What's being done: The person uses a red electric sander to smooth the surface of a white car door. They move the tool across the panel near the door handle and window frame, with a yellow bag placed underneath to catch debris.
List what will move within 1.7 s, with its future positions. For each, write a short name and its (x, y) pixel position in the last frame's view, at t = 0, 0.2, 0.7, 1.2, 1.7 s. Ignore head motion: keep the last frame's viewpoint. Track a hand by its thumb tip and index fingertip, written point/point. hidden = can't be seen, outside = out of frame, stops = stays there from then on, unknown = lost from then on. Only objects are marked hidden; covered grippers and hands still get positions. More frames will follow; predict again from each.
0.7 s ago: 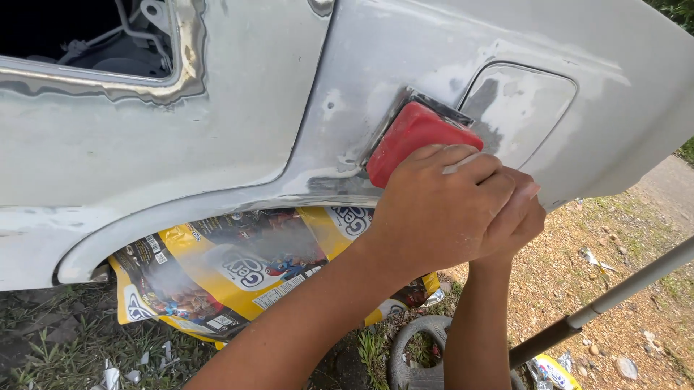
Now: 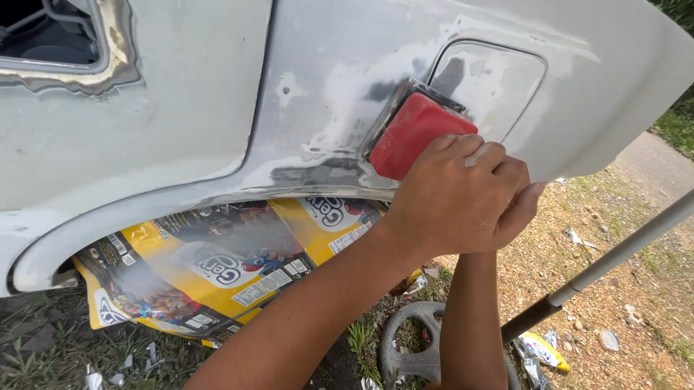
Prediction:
red electric sander: (420, 134) (390, 134) (436, 140) (399, 134) (409, 137)
left hand: (536, 187)/(513, 169) (505, 195)/(472, 184) (560, 205)/(514, 185) (521, 211)/(477, 190) (523, 213)/(488, 190)
right hand: (517, 186)/(497, 202) (464, 185)/(458, 197) (508, 185)/(484, 192) (496, 199)/(471, 202) (490, 195)/(481, 200)

